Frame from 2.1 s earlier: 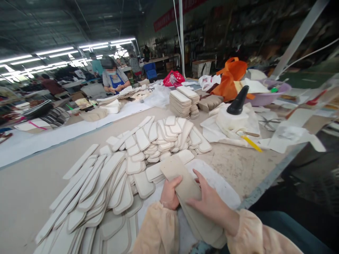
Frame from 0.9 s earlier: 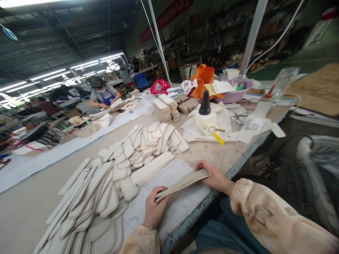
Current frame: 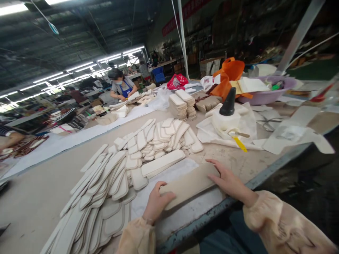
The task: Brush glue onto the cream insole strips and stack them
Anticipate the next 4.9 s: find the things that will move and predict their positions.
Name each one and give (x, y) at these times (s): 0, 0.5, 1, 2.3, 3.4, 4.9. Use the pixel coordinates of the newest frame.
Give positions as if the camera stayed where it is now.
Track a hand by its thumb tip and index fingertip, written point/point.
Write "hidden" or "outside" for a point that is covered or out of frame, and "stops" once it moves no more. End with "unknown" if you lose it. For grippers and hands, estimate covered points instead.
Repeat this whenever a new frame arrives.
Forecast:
yellow glue brush: (239, 143) (239, 143) (239, 143) (239, 143) (248, 138) (258, 142)
left hand: (174, 194)/(168, 187) (174, 198)/(165, 185) (173, 204)/(165, 185) (158, 198)/(166, 192) (169, 205)/(166, 185) (170, 206)/(164, 184)
right hand: (210, 175)/(207, 161) (233, 169)/(234, 170) (214, 182)/(209, 167) (233, 168)/(225, 166) (243, 142)/(239, 137) (250, 148)/(246, 142)

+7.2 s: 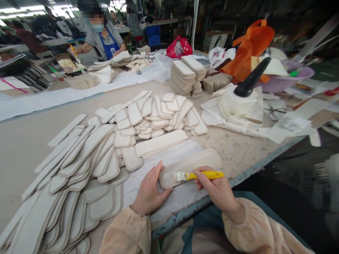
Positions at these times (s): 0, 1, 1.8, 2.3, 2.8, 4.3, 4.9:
yellow glue brush: (199, 176) (211, 177) (212, 169) (220, 174) (236, 168) (226, 175) (253, 168)
right hand: (196, 172)/(195, 173) (203, 178)/(199, 178) (209, 167)/(206, 167) (219, 172)/(215, 172) (230, 170)/(229, 165) (221, 174)/(218, 170) (248, 165)/(245, 162)

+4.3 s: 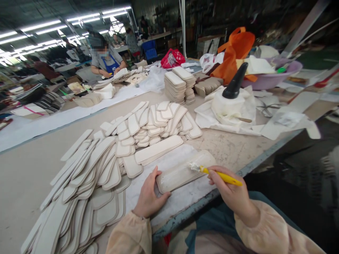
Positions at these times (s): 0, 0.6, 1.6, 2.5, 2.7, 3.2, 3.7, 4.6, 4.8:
yellow glue brush: (216, 175) (242, 166) (261, 156) (252, 151) (240, 153) (207, 156) (206, 147) (211, 146) (210, 147)
cream insole strip: (159, 148) (159, 148) (159, 148) (166, 149) (193, 178) (186, 171) stops
left hand: (166, 192)/(157, 168) (166, 191)/(158, 168) (147, 166)/(146, 156) (147, 157)/(151, 157) (173, 172)/(176, 175) (161, 174)/(165, 170) (162, 177)/(159, 174) stops
right hand: (211, 175)/(209, 171) (236, 164)/(235, 161) (254, 152)/(250, 153) (245, 156)/(244, 148) (234, 167)/(235, 154) (199, 168)/(203, 160) (198, 158)/(202, 150) (204, 155)/(205, 148) (205, 155)/(204, 149)

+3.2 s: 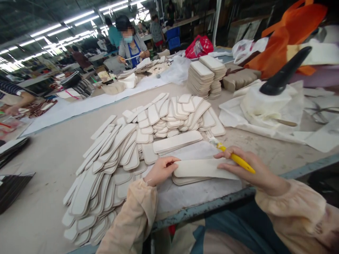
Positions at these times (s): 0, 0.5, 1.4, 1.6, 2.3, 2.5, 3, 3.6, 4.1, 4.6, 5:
yellow glue brush: (233, 156) (232, 147) (237, 146) (236, 147) (218, 162) (200, 172) (245, 164) (269, 153) (276, 139) (278, 144) (288, 145)
cream insole strip: (204, 168) (205, 166) (204, 168) (204, 168) (201, 168) (203, 167) (203, 168) (213, 167) (236, 188) (246, 190) (249, 188)
left hand: (178, 166)/(182, 163) (178, 168)/(175, 165) (178, 168)/(175, 166) (178, 168)/(175, 166) (177, 168)/(174, 167) (177, 168)/(174, 166) (176, 168)/(175, 164) (185, 178)/(178, 178) (232, 217)/(235, 215) (246, 220)/(243, 217) (234, 207)/(248, 217)
right hand: (222, 167)/(228, 159) (221, 156)/(226, 149) (227, 154)/(229, 148) (227, 155)/(228, 148) (210, 171)/(212, 167) (194, 189)/(198, 177) (232, 168)/(237, 165) (248, 155)/(260, 152) (258, 145)/(267, 142) (260, 149)/(270, 146) (265, 149)/(277, 146)

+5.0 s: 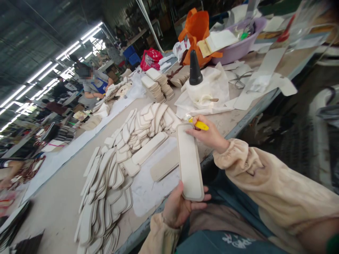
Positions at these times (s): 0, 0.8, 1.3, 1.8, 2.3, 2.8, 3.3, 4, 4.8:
yellow glue brush: (198, 123) (194, 124) (192, 124) (185, 133) (178, 138) (191, 125) (189, 136) (187, 143) (165, 166)
cream insole strip: (190, 162) (190, 167) (189, 167) (182, 166) (182, 171) (155, 162) (112, 146) (112, 143) (112, 143)
left hand: (182, 180)/(199, 182) (189, 189)/(196, 186) (185, 188)/(193, 187) (174, 182)/(180, 183) (174, 181)/(180, 182) (135, 175)/(144, 173) (106, 152)/(102, 153) (161, 180)/(151, 167) (161, 181)/(143, 164)
right hand: (187, 131)/(194, 125) (184, 131)/(192, 127) (182, 132)/(190, 128) (179, 138)/(182, 134) (173, 152)/(177, 142) (183, 132)/(187, 129) (184, 143)/(184, 138) (185, 157)/(186, 149) (160, 163)/(162, 167)

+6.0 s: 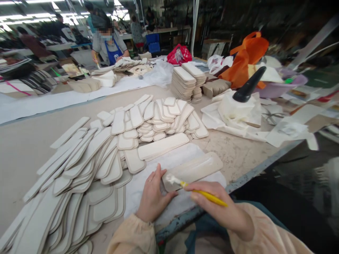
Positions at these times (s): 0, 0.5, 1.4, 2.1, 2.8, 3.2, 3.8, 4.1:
yellow glue brush: (197, 191) (205, 179) (189, 179) (202, 183) (220, 179) (241, 170) (214, 188) (212, 184)
right hand: (194, 196)/(187, 191) (200, 183)/(193, 177) (186, 177)/(184, 179) (201, 183)/(197, 183) (216, 178)/(211, 178) (233, 168)/(231, 169) (212, 188)/(206, 183) (210, 184)/(204, 180)

